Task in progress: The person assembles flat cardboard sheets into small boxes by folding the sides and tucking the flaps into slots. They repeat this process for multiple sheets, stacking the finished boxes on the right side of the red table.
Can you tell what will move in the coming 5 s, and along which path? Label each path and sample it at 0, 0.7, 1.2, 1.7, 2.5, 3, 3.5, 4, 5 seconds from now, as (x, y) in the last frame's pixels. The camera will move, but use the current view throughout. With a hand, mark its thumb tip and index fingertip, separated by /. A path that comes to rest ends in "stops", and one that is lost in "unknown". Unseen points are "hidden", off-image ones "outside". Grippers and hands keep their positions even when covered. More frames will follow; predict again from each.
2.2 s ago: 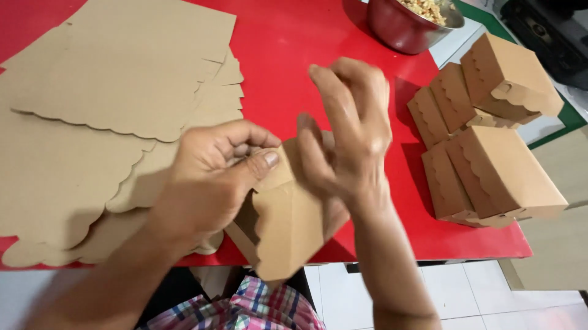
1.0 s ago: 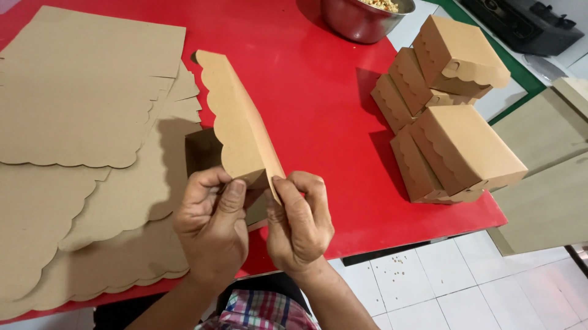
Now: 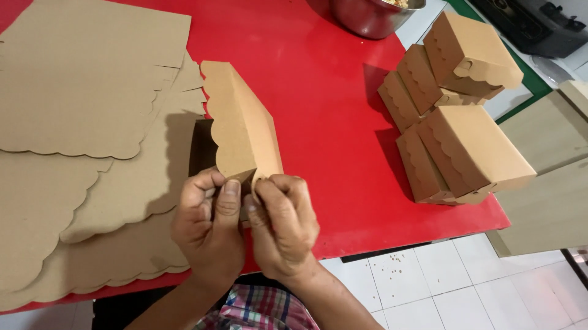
brown cardboard box with scalloped lid: (237, 142) (224, 149) (209, 154) (207, 163) (165, 167) (151, 165) (165, 151) (169, 139) (261, 177)
left hand: (231, 186)/(227, 182) (245, 205)/(247, 203) (246, 216)/(246, 224) (224, 223)/(225, 228) (224, 220)/(228, 218) (216, 213)/(218, 218) (206, 206)/(213, 203) (171, 171)/(173, 178) (187, 162)/(226, 159)
right hand: (253, 198)/(258, 183) (267, 209)/(270, 201) (263, 211)/(264, 209) (248, 217)/(246, 214) (247, 212)/(247, 209) (233, 213)/(235, 210) (223, 215)/(227, 199) (249, 198)/(268, 161) (282, 182)/(292, 131)

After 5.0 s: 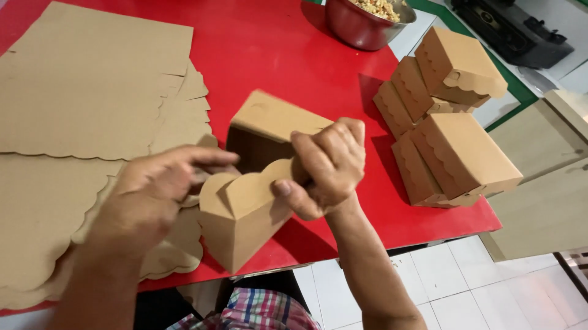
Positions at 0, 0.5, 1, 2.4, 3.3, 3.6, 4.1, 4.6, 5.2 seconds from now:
brown cardboard box with scalloped lid: (266, 179) (246, 157) (287, 177) (223, 147) (212, 155) (217, 145) (210, 153) (239, 144) (280, 142)
left hand: (197, 165)/(231, 163) (214, 191)/(234, 180) (281, 225)/(299, 197) (279, 208)/(283, 205) (272, 221)/(279, 218) (274, 213)/(283, 214) (273, 219)/(269, 226) (282, 203)/(286, 205) (313, 202)/(319, 211)
right hand: (286, 182)/(294, 137) (230, 167)/(236, 110) (268, 151)/(277, 113) (290, 202)/(288, 195) (292, 218)/(292, 213) (283, 210)/(292, 202) (288, 216)/(288, 208) (301, 208)/(301, 211) (339, 199)/(342, 217)

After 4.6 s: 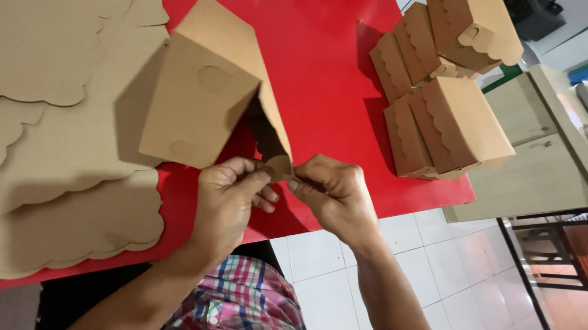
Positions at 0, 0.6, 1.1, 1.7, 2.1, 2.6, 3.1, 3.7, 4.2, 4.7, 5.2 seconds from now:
brown cardboard box with scalloped lid: (216, 96) (269, 98) (274, 95) (195, 95) (183, 92) (181, 84) (174, 81) (154, 82) (127, 84) (46, 65) outside
left hand: (267, 173)/(271, 175) (304, 174)/(310, 184) (312, 168)/(316, 177) (272, 170)/(277, 173) (258, 169)/(262, 171) (244, 167)/(248, 166) (246, 157)/(253, 164) (234, 152)/(245, 154) (241, 128)/(247, 116) (216, 110)/(220, 103) (152, 117)/(165, 123)
right hand: (291, 181)/(291, 185) (336, 174)/(338, 194) (334, 171)/(333, 179) (287, 174)/(291, 184) (271, 177)/(271, 183) (261, 177)/(262, 181) (268, 166)/(265, 171) (259, 160)/(252, 160) (270, 121)/(269, 125) (229, 106)/(219, 110) (168, 112)/(157, 117)

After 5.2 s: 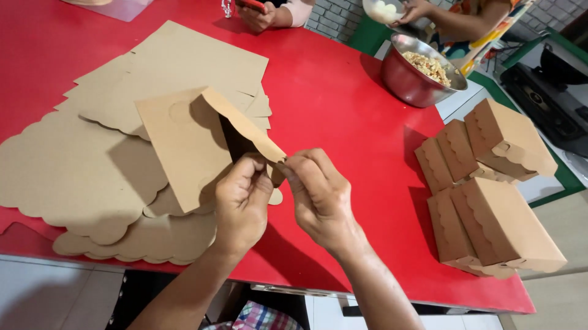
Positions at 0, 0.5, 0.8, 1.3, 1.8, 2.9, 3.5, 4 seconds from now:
brown cardboard box with scalloped lid: (204, 145) (186, 144) (177, 148) (162, 145) (150, 151) (174, 162) (175, 181) (213, 209)
left hand: (268, 171)/(275, 175) (255, 171)/(258, 179) (242, 175)/(243, 178) (236, 177)/(241, 176) (237, 171)/(243, 167) (262, 173)/(256, 165) (222, 131)/(222, 124) (242, 121)/(247, 124)
right hand: (288, 168)/(281, 170) (267, 172)/(261, 173) (257, 175)/(252, 173) (246, 180)/(241, 180) (247, 185)/(244, 180) (255, 202)/(269, 158) (242, 216)/(248, 184) (254, 153)/(261, 135)

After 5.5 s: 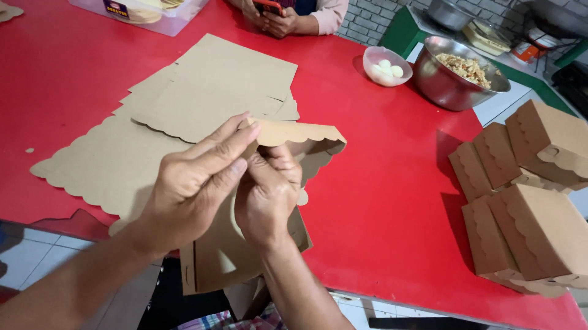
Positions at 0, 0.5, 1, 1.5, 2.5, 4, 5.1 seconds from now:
brown cardboard box with scalloped lid: (257, 202) (263, 190) (275, 168) (282, 220) (288, 182) (326, 276) (325, 287)
left hand: (240, 164)/(253, 127) (234, 196)/(224, 121) (250, 208)/(187, 134) (240, 228)/(235, 182) (277, 177)/(256, 146) (299, 303)/(327, 245) (303, 246)/(314, 232)
right hand: (249, 144)/(248, 125) (235, 153)/(227, 154) (319, 202)/(323, 198) (329, 277)/(332, 245) (328, 188)/(334, 163) (358, 258)/(345, 245) (320, 293)/(289, 267)

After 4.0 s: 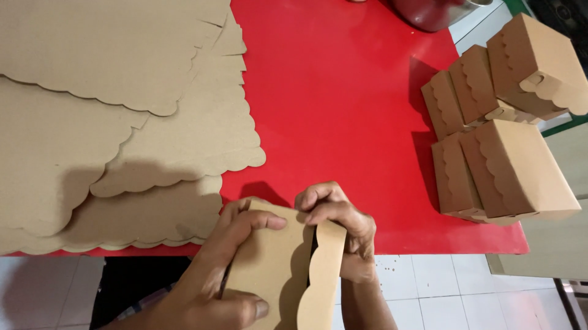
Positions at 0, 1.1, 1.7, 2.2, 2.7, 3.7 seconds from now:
brown cardboard box with scalloped lid: (285, 270) (286, 282) (280, 253) (477, 113) (577, 172) (559, 160)
left hand: (253, 310)/(286, 228) (258, 227)/(272, 203) (282, 289)/(295, 196) (433, 89)/(411, 77) (561, 130)/(487, 135) (510, 143)/(464, 152)
right hand: (324, 242)/(307, 227) (275, 309)/(232, 280) (310, 260)/(297, 207) (505, 220)/(526, 209) outside outside

